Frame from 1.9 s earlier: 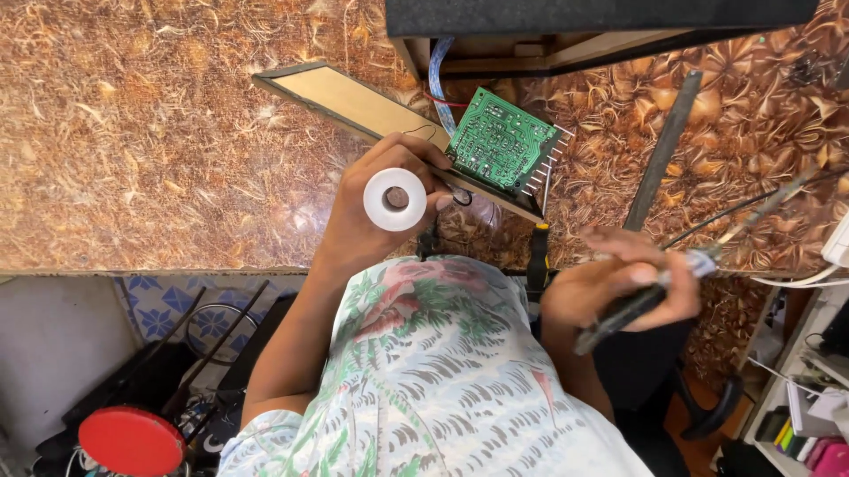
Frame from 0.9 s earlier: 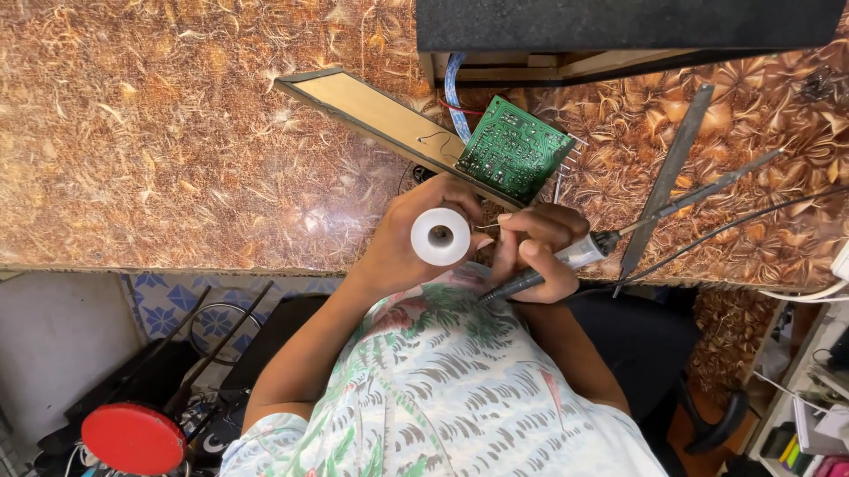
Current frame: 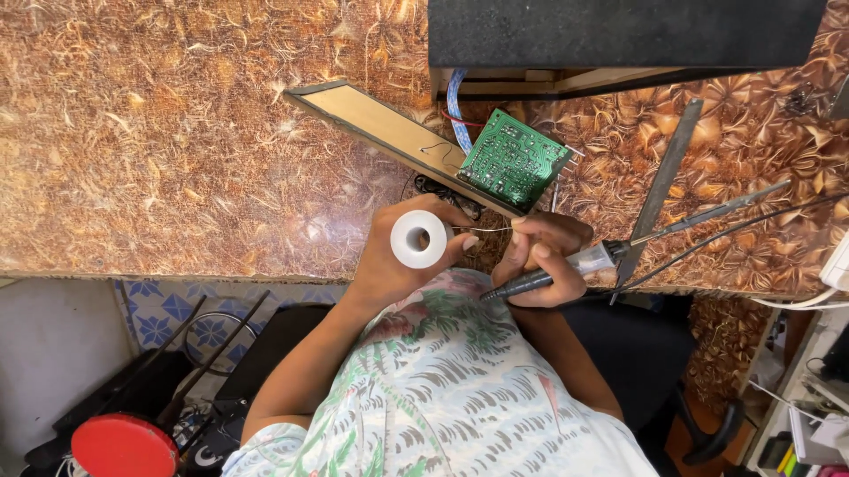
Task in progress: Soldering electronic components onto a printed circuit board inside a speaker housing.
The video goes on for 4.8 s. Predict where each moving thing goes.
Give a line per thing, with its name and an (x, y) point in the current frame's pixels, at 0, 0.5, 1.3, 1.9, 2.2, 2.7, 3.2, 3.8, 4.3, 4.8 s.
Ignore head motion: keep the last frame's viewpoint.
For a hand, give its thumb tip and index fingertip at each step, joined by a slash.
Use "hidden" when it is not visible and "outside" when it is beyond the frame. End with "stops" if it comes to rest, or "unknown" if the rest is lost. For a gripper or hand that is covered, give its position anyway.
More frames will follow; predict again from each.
white solder wire spool: (418, 238) (385, 218) (408, 203) (399, 182) (394, 179) (392, 179) (391, 180) (387, 181) (384, 187) (382, 190)
soldering iron: (600, 257) (606, 253) (655, 321) (617, 245) (602, 252) (600, 257) (596, 259) (625, 273) (587, 275) (583, 271)
left hand: (473, 235)/(470, 224) (441, 205)/(428, 203) (448, 203)/(437, 192) (446, 198)/(436, 175) (441, 197)/(435, 177) (449, 198)/(436, 191) (449, 200)/(436, 191) (437, 201)/(430, 179) (433, 207)/(425, 191) (429, 209)/(416, 196)
right hand: (522, 226)/(545, 241) (517, 223)/(552, 235) (683, 372)/(700, 342) (640, 265)/(643, 257) (619, 274)/(623, 274) (612, 294)/(614, 292) (604, 296)/(606, 296) (641, 309)/(649, 297) (596, 302)/(600, 297) (595, 301)/(596, 293)

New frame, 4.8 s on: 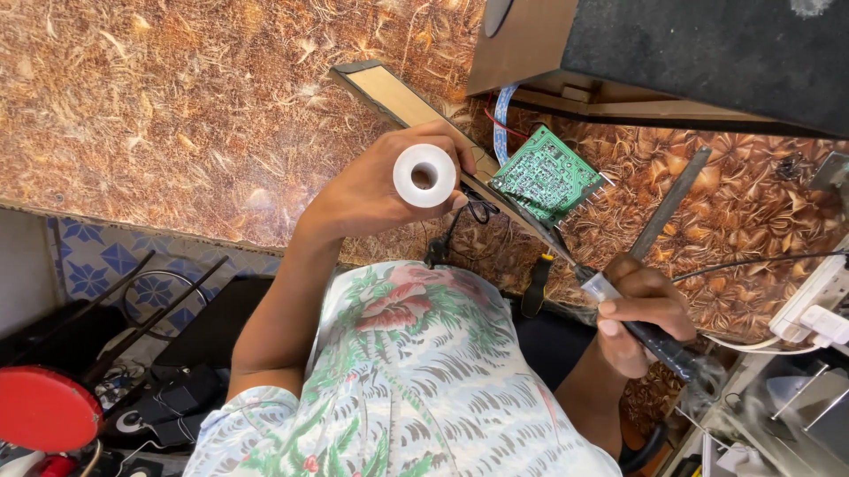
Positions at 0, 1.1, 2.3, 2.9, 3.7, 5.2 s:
right hand: (607, 319)/(608, 311) (608, 324)/(611, 315) (599, 323)/(603, 319) (601, 319)/(605, 316) (600, 327)/(601, 316) (584, 328)/(582, 313)

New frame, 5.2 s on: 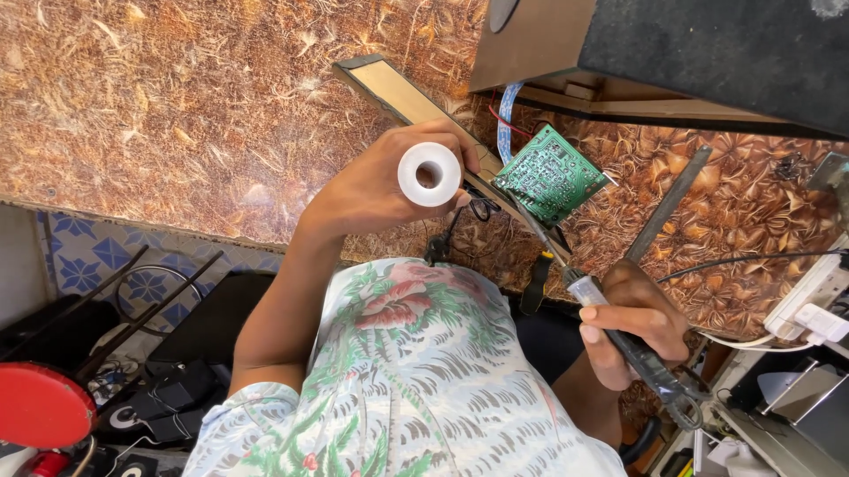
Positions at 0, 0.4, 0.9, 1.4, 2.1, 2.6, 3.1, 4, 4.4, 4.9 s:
soldering iron: (586, 291) (586, 292) (584, 295) (583, 294) (596, 294) (591, 293) (579, 291) (606, 297) stops
right hand: (586, 327)/(584, 312) (586, 324)/(582, 311) (581, 328)/(579, 316) (578, 329)/(578, 318) (594, 330)/(595, 319) (590, 323)/(589, 312) (577, 322)/(575, 312) (617, 335)/(616, 325) (611, 334)/(608, 328) (607, 332)/(606, 326)

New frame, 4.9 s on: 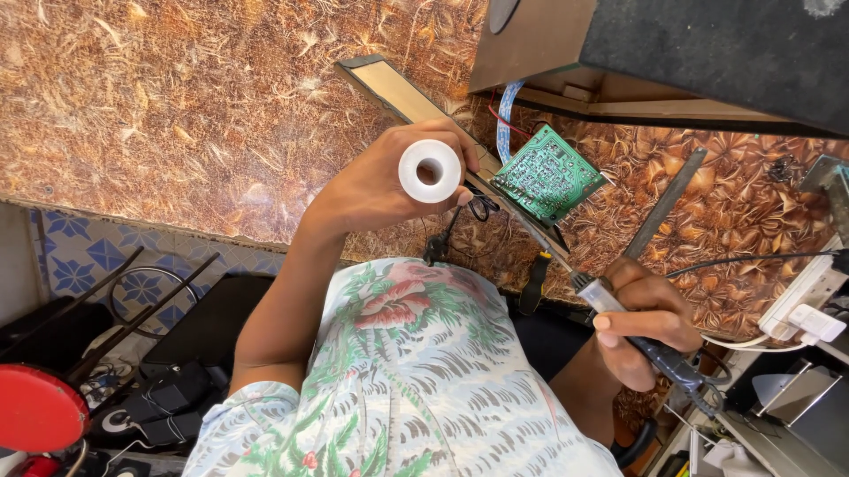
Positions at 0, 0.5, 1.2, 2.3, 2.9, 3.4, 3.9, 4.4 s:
soldering iron: (598, 295) (601, 297) (645, 269) (640, 244) (596, 286) (587, 289) stops
right hand: (605, 330)/(604, 324) (610, 330)/(607, 324) (679, 281)/(679, 279) (673, 248)/(675, 248) (602, 317)/(613, 308) (589, 317)/(592, 307) (584, 320)/(586, 312) (584, 325)/(585, 316)

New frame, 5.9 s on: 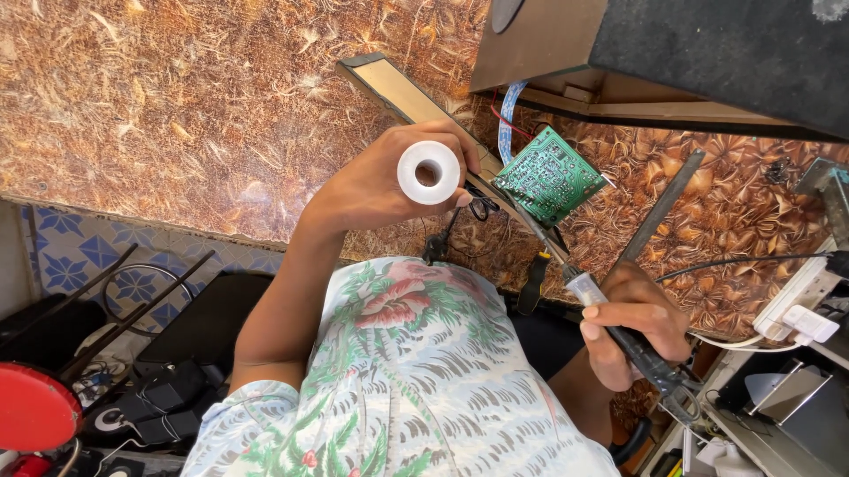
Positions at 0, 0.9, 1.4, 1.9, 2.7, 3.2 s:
soldering iron: (586, 290) (588, 292) (592, 293) (590, 292) (693, 295) (668, 297)
wooden panel with green circuit board: (500, 180) (500, 181) (499, 182) (499, 182) (516, 173) (518, 175)
right hand: (588, 323)/(587, 314) (589, 321)/(590, 315) (593, 324)/(594, 316) (593, 326)/(593, 316) (737, 320)/(729, 314) (713, 313)/(703, 317)

